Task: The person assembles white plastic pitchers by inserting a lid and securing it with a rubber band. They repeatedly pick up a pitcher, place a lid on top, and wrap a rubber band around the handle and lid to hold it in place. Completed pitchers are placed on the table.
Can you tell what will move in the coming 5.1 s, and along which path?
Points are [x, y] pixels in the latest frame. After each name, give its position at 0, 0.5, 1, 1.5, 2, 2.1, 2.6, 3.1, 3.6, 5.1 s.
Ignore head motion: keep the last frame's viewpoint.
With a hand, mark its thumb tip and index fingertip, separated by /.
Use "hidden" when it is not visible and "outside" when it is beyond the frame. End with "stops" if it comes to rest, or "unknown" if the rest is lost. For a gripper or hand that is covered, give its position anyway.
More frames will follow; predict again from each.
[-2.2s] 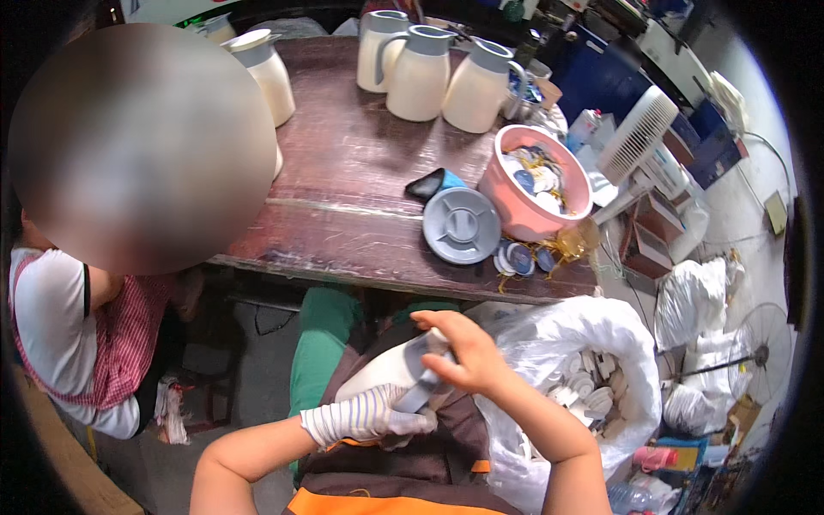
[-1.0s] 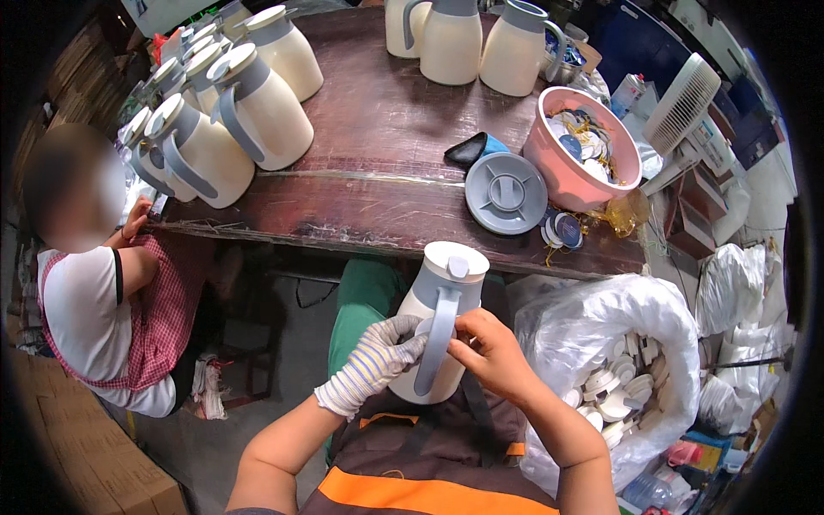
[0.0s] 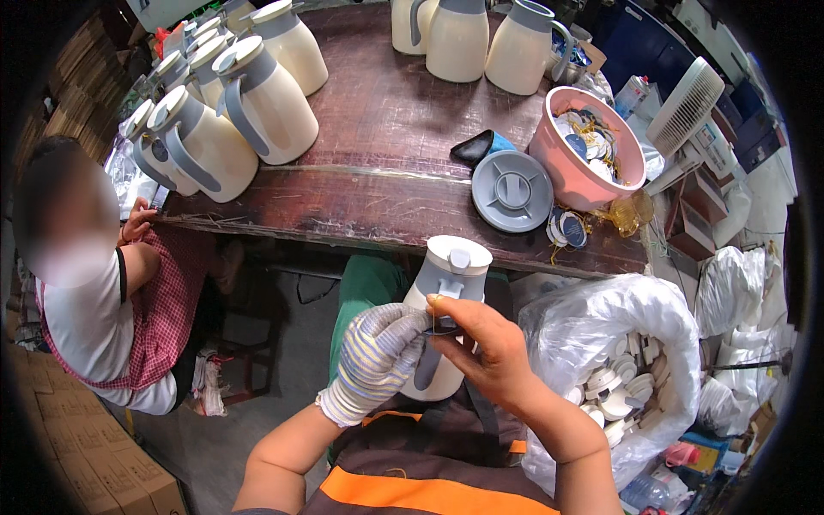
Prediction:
white pitcher with grey handle: [442, 322] [434, 336] [417, 338] [275, 183] [254, 120] stops
white pitcher with grey handle: [457, 39] [457, 39] [457, 39] [457, 39] [457, 39] [457, 39] [447, 36] [429, 45] [453, 361] [443, 366]
white pitcher lid: [458, 252] [452, 264] [425, 265] [240, 123] [220, 73] stops
round tag with yellow band: [440, 327] [498, 294] [468, 338] [247, 158] [236, 152] [234, 151] [224, 146] hidden hidden hidden
left hand: [415, 335]/[424, 316] [418, 318]/[408, 290] [400, 300]/[387, 281] [231, 189]/[213, 176] [270, 253]/[252, 243] [313, 247]/[300, 231] [298, 188]/[289, 182] [304, 188]/[295, 183] [458, 344]/[471, 312] [461, 390]/[462, 358]
right hand: [442, 341]/[435, 300] [509, 292]/[506, 287] [481, 335]/[479, 338] [467, 359]/[464, 337] [476, 337]/[475, 312] [483, 308]/[482, 281] [461, 46]/[460, 19] [445, 54]/[450, 39] [479, 313]/[496, 317] [494, 396]/[496, 327]

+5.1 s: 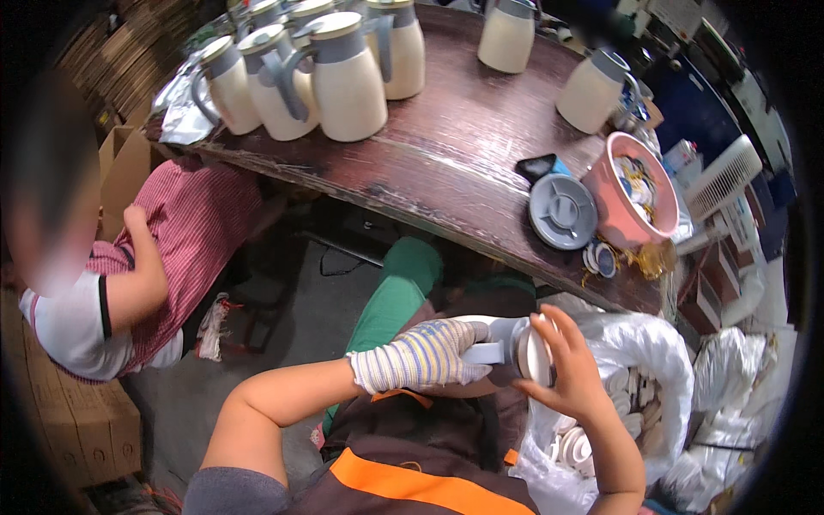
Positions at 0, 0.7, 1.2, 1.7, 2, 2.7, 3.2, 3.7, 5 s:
white pitcher with grey handle: [474, 350] [463, 367] [454, 380] [479, 364] [453, 372] [503, 303] [497, 291] [488, 292] [486, 295]
white pitcher lid: [537, 357] [535, 351] [507, 385] [552, 330] [514, 379] [524, 252] [506, 233] [502, 233] [510, 231]
round tag with yellow band: hidden hidden hidden hidden hidden [613, 253] [597, 250] [599, 236] [474, 267]
left hand: [489, 374]/[493, 346] [488, 340]/[502, 316] [533, 331]/[533, 322] [507, 332]/[509, 316] [497, 326]/[508, 310] [508, 324]/[507, 326] [508, 301]/[508, 305] [503, 297]/[502, 305] [461, 272]/[461, 262]
right hand: [517, 386]/[536, 319] [514, 362]/[528, 311] [494, 422]/[481, 392] [537, 328]/[545, 292] [500, 443]/[488, 380] [575, 295]/[583, 280] [584, 250]/[589, 247] [606, 248]/[608, 246] [539, 294]/[530, 268]

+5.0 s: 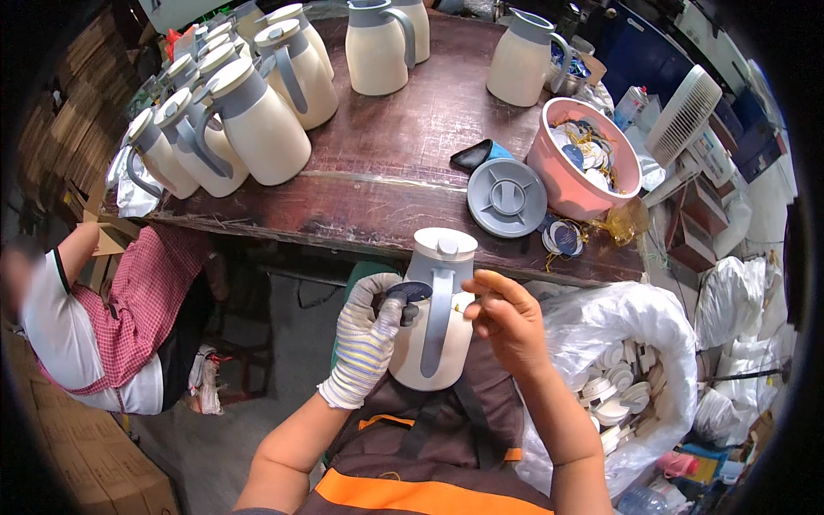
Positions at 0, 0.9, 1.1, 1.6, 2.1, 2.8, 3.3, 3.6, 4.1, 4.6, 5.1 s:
white pitcher with grey handle: [431, 315] [416, 335] [405, 344] [398, 359] [400, 358] [402, 364] [405, 358] [318, 251] [244, 173] [194, 198] [187, 158]
white pitcher lid: [445, 242] [419, 265] [400, 276] [393, 298] [395, 298] [400, 304] [403, 305] [253, 178] [197, 127] [149, 168] [158, 112]
round tag with yellow band: [408, 292] [449, 332] [435, 348] [432, 386] [422, 388] [428, 394] [391, 355] [282, 266] [224, 167] [179, 198] [164, 150]
left hand: [401, 296]/[400, 286] [390, 314]/[385, 288] [394, 309]/[381, 290] [384, 322]/[382, 292] [388, 313]/[382, 290] [389, 314]/[390, 291] [383, 343]/[385, 329] [266, 256]/[262, 257] [212, 168]/[209, 173] [169, 201]/[165, 204] [187, 173]/[170, 174]
right hand: [489, 301]/[475, 276] [466, 331]/[461, 329] [454, 347]/[452, 350] [445, 391]/[450, 387] [434, 392]/[441, 384] [440, 397]/[436, 379] [463, 378]/[458, 384] [461, 377]/[450, 385] [452, 375]/[446, 374] [441, 368]/[437, 365] [442, 328]/[439, 313]

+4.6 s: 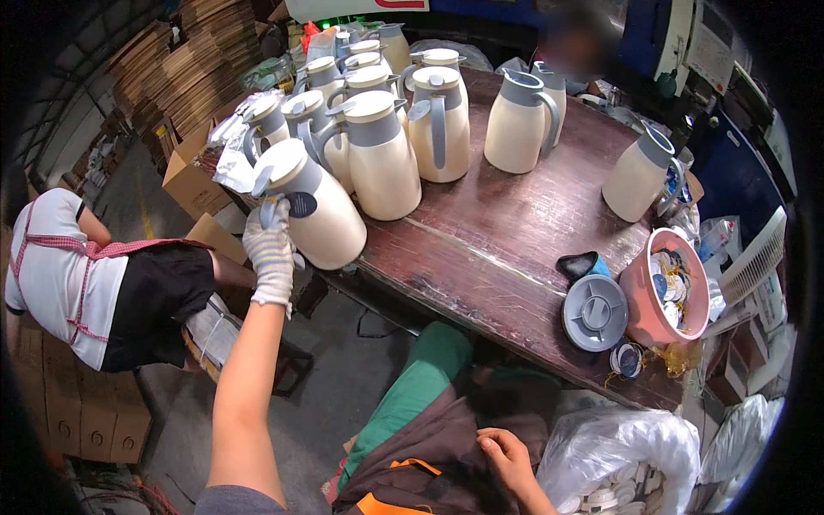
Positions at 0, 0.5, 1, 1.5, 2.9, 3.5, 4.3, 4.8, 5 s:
white pitcher with grey handle: [313, 210] [311, 162] stops
white pitcher with grey handle: [516, 124] [516, 124] [516, 124] [524, 141] [502, 438] [488, 438] [512, 443] [459, 451] [461, 459]
white pitcher lid: [279, 164] [297, 107] [289, 115] stops
white pitcher lid: hidden hidden hidden hidden hidden hidden [578, 434] [495, 479] [464, 492]
round tag with yellow band: [300, 205] [291, 144] [293, 150] stops
left hand: [284, 200]/[278, 200] [306, 177]/[286, 169] [349, 221]/[340, 220] [350, 223]/[343, 222] [516, 430]/[527, 406] [496, 430]/[506, 411] [509, 458]/[538, 437] [496, 410]/[509, 388] [521, 424]/[530, 415]
right hand: [484, 442]/[481, 438] [501, 410]/[503, 395] [539, 247]/[544, 231] [496, 195]/[493, 180] [580, 513]/[595, 494] [555, 481]/[550, 477] [556, 455]/[592, 404] [485, 501]/[471, 472] [458, 509]/[444, 486]

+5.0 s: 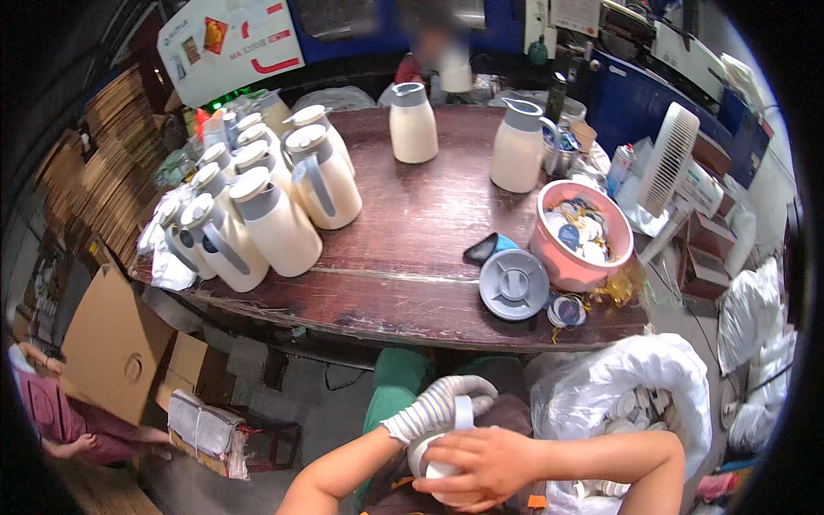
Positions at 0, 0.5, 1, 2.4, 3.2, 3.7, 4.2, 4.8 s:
white pitcher with grey handle: [442, 453] [447, 436] [474, 432] [461, 390] [459, 387] [454, 408] [451, 408] [444, 408]
white pitcher lid: [448, 476] [471, 431] [496, 396] [465, 332] [466, 328] [481, 351] [467, 354] [456, 354]
round tag with yellow band: hidden [572, 311] [572, 311] [491, 389] [460, 376] [504, 361] [484, 380] [461, 389]
left hand: [487, 405]/[493, 396] [456, 396]/[458, 381] [472, 449]/[474, 444] [444, 385]/[450, 382] [443, 396]/[452, 383] [444, 398]/[426, 367] [449, 397]/[449, 377] [442, 385]/[439, 375]
right hand: [454, 495]/[423, 475] [466, 484]/[449, 437] [478, 415]/[476, 379] [502, 390]/[500, 383] [467, 395]/[466, 364] [523, 353]/[515, 351] [511, 372]/[499, 371] [485, 381]/[478, 380]

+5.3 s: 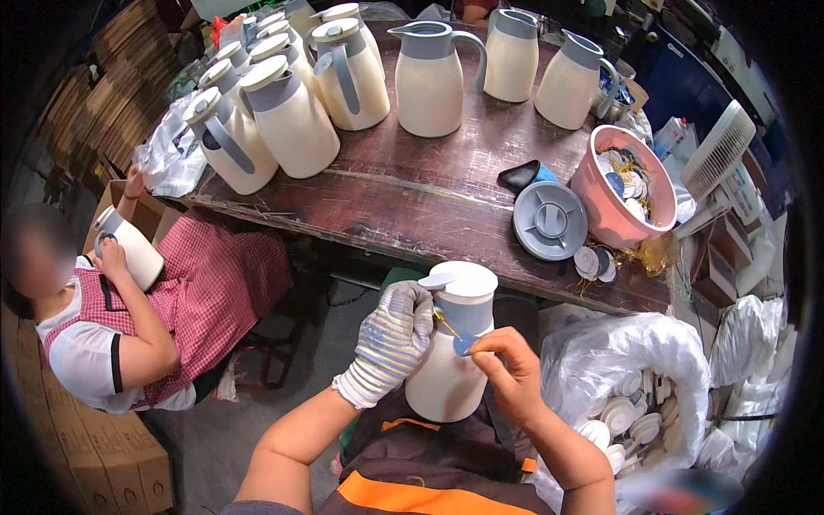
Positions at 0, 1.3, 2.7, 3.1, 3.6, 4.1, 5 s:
white pitcher with grey handle: [451, 345] [450, 373] [448, 360] [444, 355] [357, 261] [293, 161] [301, 141]
white pitcher lid: [462, 279] [488, 319] [466, 302] [457, 293] [338, 185] [274, 112] [281, 95]
round tag with yellow band: [466, 345] [468, 374] [481, 363] [500, 351] [325, 295] [289, 153] [298, 140]
left hand: [429, 305]/[423, 297] [445, 349]/[448, 330] [433, 350]/[433, 330] [430, 335]/[418, 311] [305, 266]/[284, 240] [300, 205]/[280, 205] [346, 190]/[341, 197]
right hand: [475, 360]/[473, 352] [463, 383]/[474, 352] [487, 367]/[487, 356] [506, 352]/[505, 339] [506, 359]/[503, 353] [507, 368]/[502, 362] [416, 59]/[428, 25]

